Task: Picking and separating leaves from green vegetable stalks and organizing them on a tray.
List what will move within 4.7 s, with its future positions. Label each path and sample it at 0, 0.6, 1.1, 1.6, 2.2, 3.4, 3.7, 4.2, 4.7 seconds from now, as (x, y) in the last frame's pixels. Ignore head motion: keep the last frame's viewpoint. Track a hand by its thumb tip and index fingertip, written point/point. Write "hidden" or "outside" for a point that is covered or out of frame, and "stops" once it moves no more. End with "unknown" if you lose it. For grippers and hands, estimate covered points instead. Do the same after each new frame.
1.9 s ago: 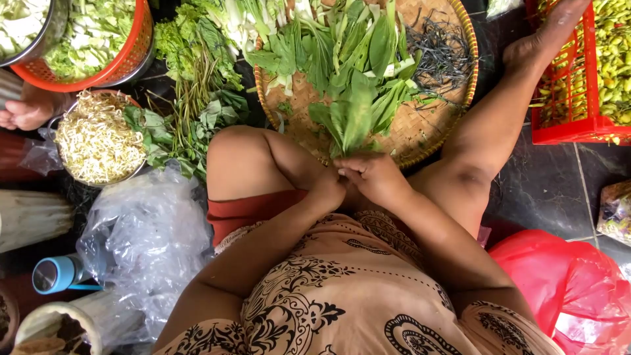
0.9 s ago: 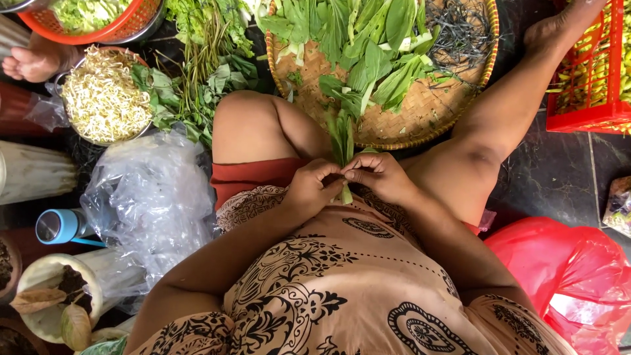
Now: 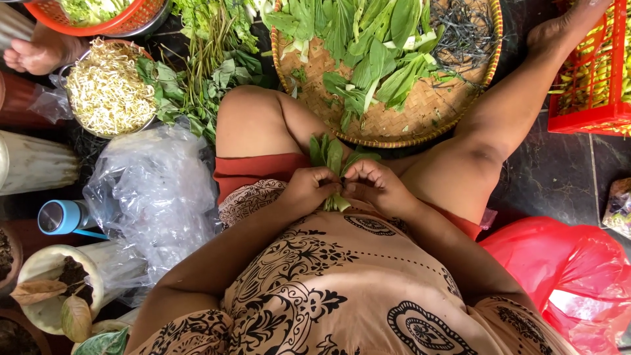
left hand: (337, 185)/(340, 184) (336, 186)/(339, 187) (335, 180)/(337, 183) (334, 180)/(336, 184) (333, 183)/(336, 184) (332, 179)/(330, 174) (332, 184)/(335, 183) stops
right hand: (347, 189)/(344, 177) (346, 154)/(348, 140) (349, 187)/(345, 185) (342, 195)/(335, 191) (342, 186)/(344, 186) (341, 182)/(339, 179) (335, 176)/(334, 170) (345, 188)/(342, 184) (337, 181)/(340, 181)

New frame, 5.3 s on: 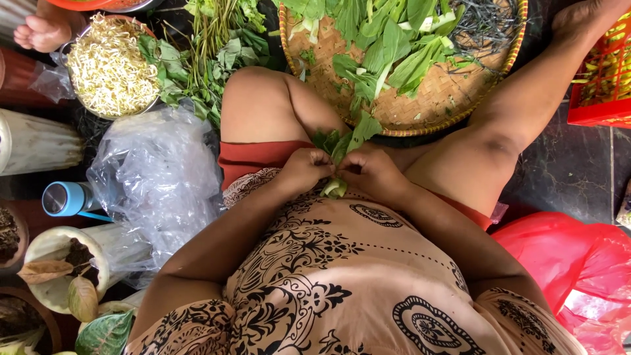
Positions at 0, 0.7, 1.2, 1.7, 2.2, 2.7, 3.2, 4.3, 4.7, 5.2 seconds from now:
small bunch of bok choy: (342, 151) (345, 150) (343, 150) (343, 150) (347, 149) (363, 46) hidden outside hidden hidden
bunch of bok choy leaves and stalks: hidden hidden hidden hidden hidden hidden hidden outside (325, 12) outside
left hand: (333, 167)/(334, 162) (331, 167)/(330, 160) (331, 173)/(332, 168) (331, 173)/(333, 171) (325, 164)/(327, 166) (364, 109)/(369, 95) (308, 27)/(309, 27) (336, 27)/(348, 33) outside/(353, 18) (313, 9)/(329, 10)
right hand: (340, 176)/(336, 171) (340, 177)/(339, 171) (337, 171)/(338, 170) (337, 174)/(339, 178) (351, 172)/(349, 175) (375, 116)/(381, 84) outside outside (329, 12)/outside (323, 0)/outside

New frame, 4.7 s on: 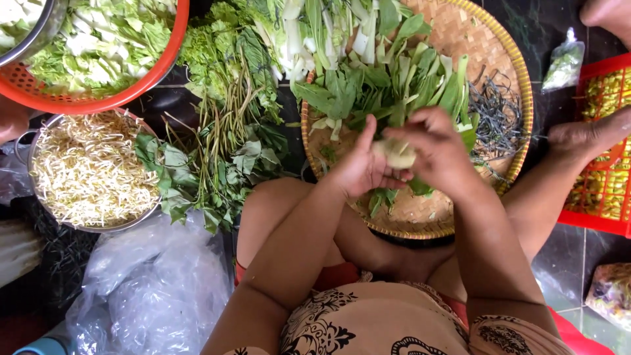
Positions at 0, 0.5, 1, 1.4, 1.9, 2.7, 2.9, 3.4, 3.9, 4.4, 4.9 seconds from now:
bunch of bok choy leaves and stalks: (396, 150) (367, 111) (366, 105) (358, 108) (345, 107) (352, 114) (346, 114) (349, 122) (346, 117) (345, 117) (365, 122)
left hand: (365, 115)/(413, 145) (367, 121)/(382, 122) (365, 121)/(374, 123) (367, 116)/(366, 126) (344, 112)/(345, 114) (368, 118)/(370, 129) (365, 119)/(365, 125) (352, 122)/(356, 125) (363, 123)/(368, 120) (361, 126)/(365, 122) (380, 137)/(383, 143)
right hand: (398, 147)/(389, 133) (405, 149)/(384, 124) (379, 139)/(380, 128) (366, 154)/(363, 145) (385, 179)/(391, 168) (371, 145)/(367, 145) (369, 151)/(366, 160) (452, 107)/(451, 115) (388, 135)/(390, 137) (401, 135)/(406, 128) (396, 135)/(407, 122)

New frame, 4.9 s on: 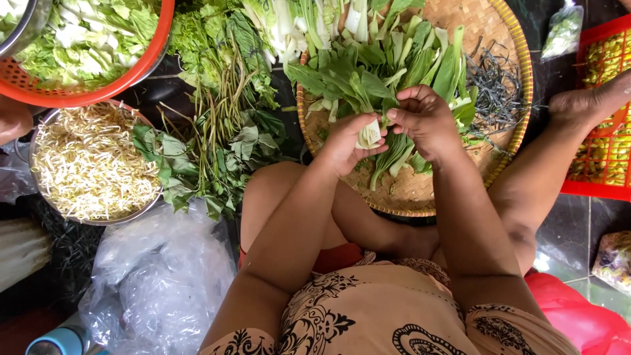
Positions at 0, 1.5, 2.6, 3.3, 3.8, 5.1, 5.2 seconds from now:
bunch of bok choy leaves and stalks: (357, 99) (276, 94) (282, 98) (285, 100) (327, 95) (435, 130) (430, 126)
left hand: (373, 113)/(377, 120) (306, 86)/(308, 89) (310, 87)/(310, 100) (309, 85)/(309, 99) (353, 100)/(355, 111) (409, 169)/(399, 165) (416, 165)/(400, 163)
right hand: (389, 110)/(400, 96) (372, 90)/(372, 82) (420, 91)/(421, 80) (339, 124)/(351, 121) (384, 112)/(388, 98) (423, 143)/(438, 153) (432, 143)/(425, 146)

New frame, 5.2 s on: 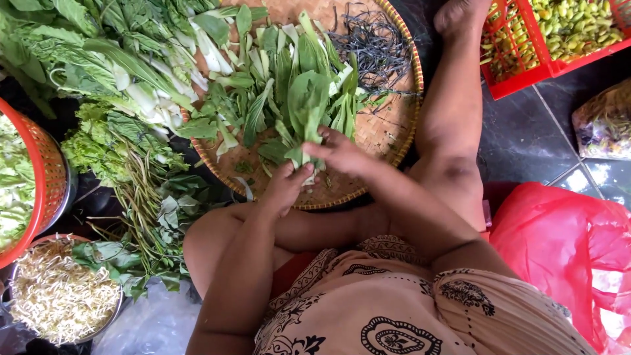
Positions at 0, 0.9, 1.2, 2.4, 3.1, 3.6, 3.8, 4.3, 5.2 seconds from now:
bunch of bok choy leaves and stalks: (307, 123) (321, 133) (332, 171) (329, 190) (325, 240) (309, 247) stops
thin dark tie strip: hidden hidden hidden hidden (339, 259) (323, 260) (323, 277) (325, 279) (327, 280)
left hand: (316, 162)/(313, 164) (327, 170)/(327, 170) (340, 199)/(333, 199) (341, 215)/(322, 204) (341, 272)/(350, 263) (321, 283)/(330, 281) (320, 279)/(324, 273) (323, 282)/(324, 277) (325, 284)/(326, 279)
right hand: (306, 140)/(317, 141) (345, 151)/(339, 144) (330, 179)/(328, 173) (355, 235)/(347, 236) (343, 255)/(338, 262) (328, 271)/(324, 275) (327, 272)/(324, 273) (323, 268)/(330, 258) (325, 277)/(330, 269)

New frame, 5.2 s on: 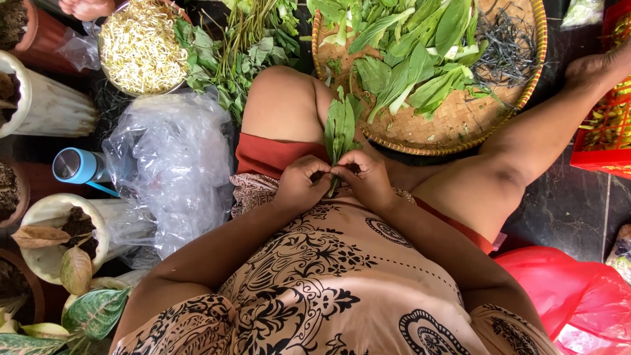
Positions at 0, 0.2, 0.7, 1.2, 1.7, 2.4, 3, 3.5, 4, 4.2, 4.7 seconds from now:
left hand: (327, 173)/(331, 170) (327, 172)/(330, 170) (327, 171)/(329, 169) (332, 175)/(330, 170) (327, 173)/(325, 181) (333, 165)/(333, 165) (331, 164)/(334, 167) (330, 159)/(329, 161) (331, 169)/(330, 158) (325, 169)/(318, 155) (322, 168)/(312, 158)
right hand: (330, 170)/(339, 166) (329, 169)/(336, 170) (334, 168)/(337, 169) (336, 167)/(338, 175) (337, 169)/(340, 172) (344, 165)/(350, 166) (344, 160)/(338, 145) (335, 169)/(335, 166) (331, 168)/(336, 163) (328, 168)/(331, 165) (328, 161)/(327, 157)

